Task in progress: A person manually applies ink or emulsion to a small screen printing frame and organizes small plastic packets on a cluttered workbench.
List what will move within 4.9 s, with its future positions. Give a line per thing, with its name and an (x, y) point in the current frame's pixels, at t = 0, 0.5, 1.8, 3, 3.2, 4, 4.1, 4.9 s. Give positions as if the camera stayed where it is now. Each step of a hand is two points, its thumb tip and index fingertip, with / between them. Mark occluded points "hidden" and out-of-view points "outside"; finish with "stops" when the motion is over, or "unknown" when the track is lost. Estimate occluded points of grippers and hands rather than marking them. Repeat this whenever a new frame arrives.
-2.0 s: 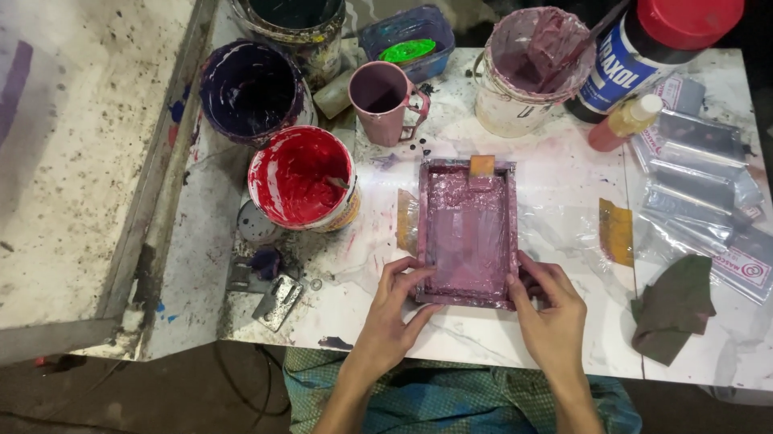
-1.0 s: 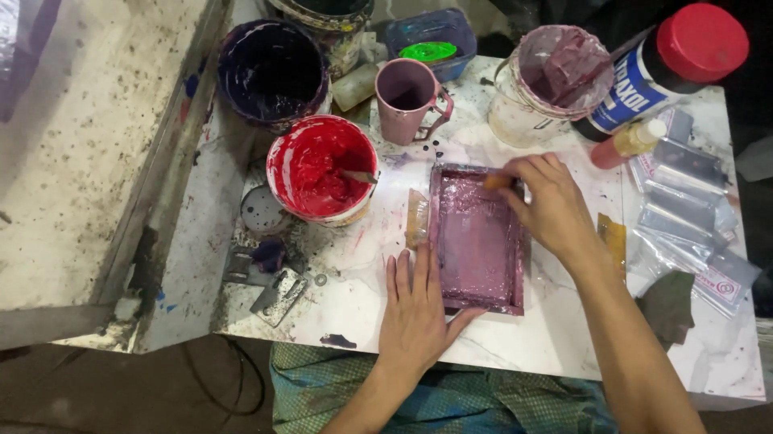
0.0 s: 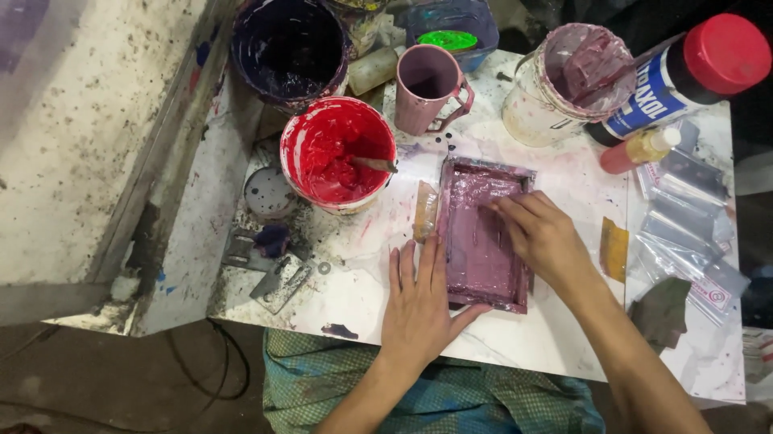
small orange squeegee: (495, 206) (496, 223) (502, 216) (497, 205) (502, 205) (504, 180) (504, 173) (556, 182)
left hand: (493, 309)/(439, 241) (493, 308)/(439, 241) (493, 311)/(439, 243) (491, 310)/(438, 245) (491, 310)/(438, 245) (495, 311)/(442, 241) (495, 311)/(442, 241) (476, 310)/(472, 294)
right hand: (499, 221)/(494, 201) (510, 230)/(501, 214) (519, 234)/(502, 212) (506, 212)/(509, 199) (510, 209)/(511, 195) (514, 184)/(506, 171) (510, 180)/(510, 153) (587, 193)/(562, 164)

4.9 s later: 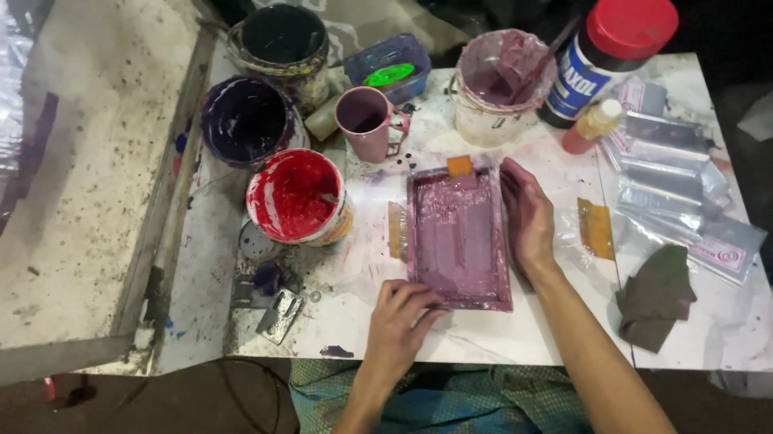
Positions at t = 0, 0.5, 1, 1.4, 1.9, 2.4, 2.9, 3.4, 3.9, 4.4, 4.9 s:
pink-inked screen printing frame: (459, 239) (426, 226) (515, 241) (551, 233) (568, 232) (497, 242) (493, 242) stops
small orange squeegee: (460, 170) (460, 170) (460, 170) (460, 170) (460, 170) (460, 170) (460, 170) (460, 170) (460, 170) (478, 181) (458, 210)
clear plastic sleeve with printed stripes: (510, 233) (510, 233) (510, 233) (479, 244) (462, 246) (446, 245) (443, 245) stops
left hand: (446, 314)/(441, 299) (420, 302)/(409, 289) (522, 319)/(512, 291) (399, 256)/(386, 219) (386, 269)/(369, 227) (375, 265)/(370, 229) (375, 265)/(373, 230) (372, 268)/(373, 230) (368, 264)/(359, 226) (518, 313)/(450, 254) (516, 311)/(448, 253)
right hand: (528, 184)/(509, 162) (552, 206)/(515, 182) (573, 273)/(572, 255) (621, 270)/(612, 261) (633, 279)/(621, 272) (557, 282)/(551, 268) (540, 290)/(548, 269) (536, 292)/(547, 268) (537, 290)/(558, 261) (497, 187)/(498, 162) (498, 224)/(490, 208)

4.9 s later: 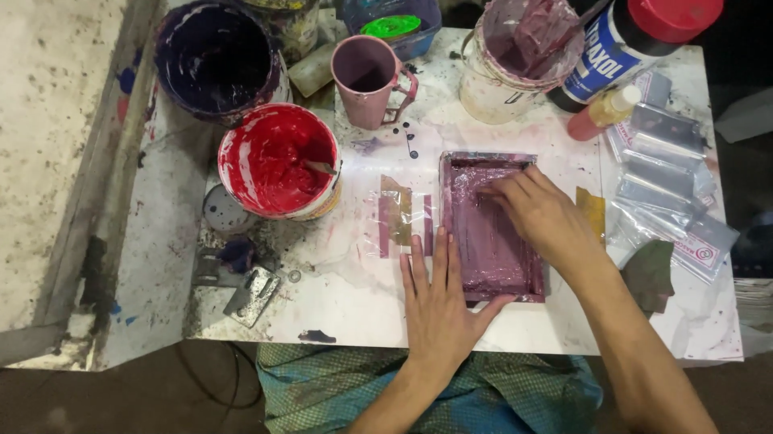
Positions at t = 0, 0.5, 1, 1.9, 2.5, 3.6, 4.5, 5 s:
small orange squeegee: (490, 194) (490, 220) (494, 239) (494, 262) (501, 277) (505, 193) (475, 195) (488, 250)
right hand: (500, 206)/(494, 189) (510, 235)/(494, 216) (507, 247)/(490, 230) (504, 272)/(487, 250) (510, 286)/(496, 271) (510, 200)/(512, 189) (486, 205)/(476, 189) (505, 253)/(493, 248)

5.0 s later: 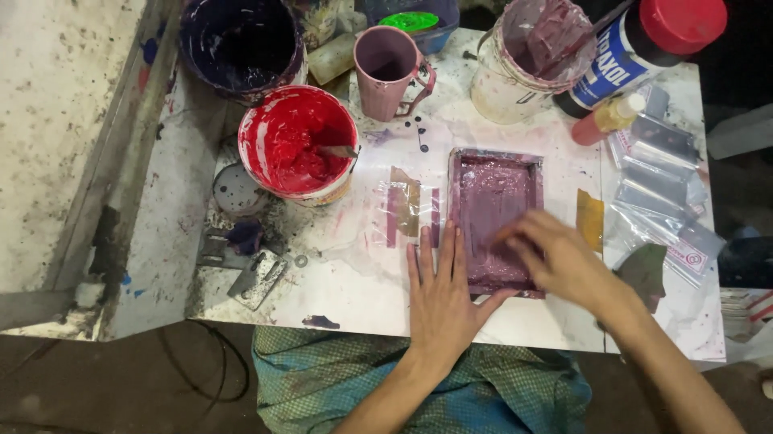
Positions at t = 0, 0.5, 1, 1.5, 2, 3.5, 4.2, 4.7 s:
small orange squeegee: (494, 244) (502, 258) (524, 186) (499, 202) (497, 215) (581, 164) stops
left hand: (515, 294)/(458, 230) (514, 294)/(457, 231) (516, 294)/(458, 230) (515, 293)/(459, 231) (516, 294)/(459, 230) (492, 299)/(480, 257) (490, 292)/(453, 241) (487, 284)/(448, 240)
right hand: (510, 248)/(498, 242) (515, 266)/(503, 256) (525, 196)/(523, 184) (510, 207)/(503, 197) (510, 221)/(499, 210) (628, 184)/(583, 148) (622, 180)/(579, 150) (574, 242)/(553, 212)

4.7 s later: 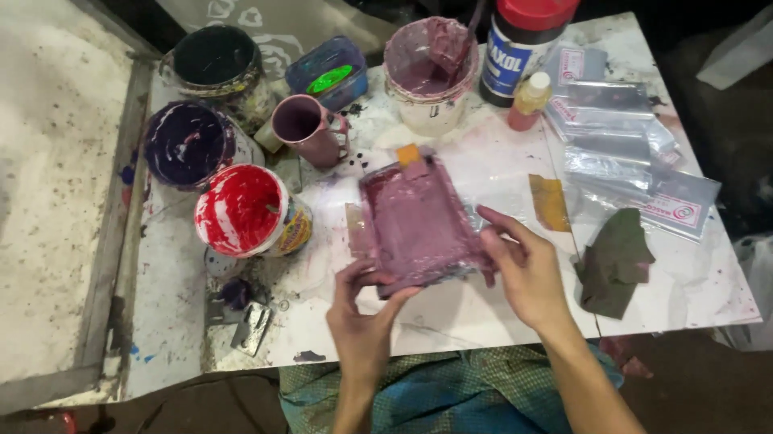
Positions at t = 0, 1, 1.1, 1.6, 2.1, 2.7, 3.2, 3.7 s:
pink-inked screen printing frame: (423, 223) (579, 210) (580, 213) (491, 230) (481, 228) stops
small orange squeegee: (411, 160) (411, 160) (411, 160) (411, 160) (411, 160) (411, 160) (411, 160) (452, 190)
clear plastic sleeve with printed stripes: (361, 231) (416, 241) (412, 241) stops
left hand: (418, 293)/(375, 261) (335, 268)/(321, 241) (331, 269)/(319, 242) (315, 272)/(311, 250) (323, 274)/(315, 259) (320, 273)/(309, 257) (434, 295)/(402, 255) (492, 300)/(433, 240)
right hand: (487, 234)/(477, 209) (647, 259)/(636, 257) (649, 263)/(636, 260) (557, 265)/(550, 254) (538, 265)/(537, 250) (528, 270)/(536, 253) (518, 211)/(528, 176) (487, 196)/(490, 184)

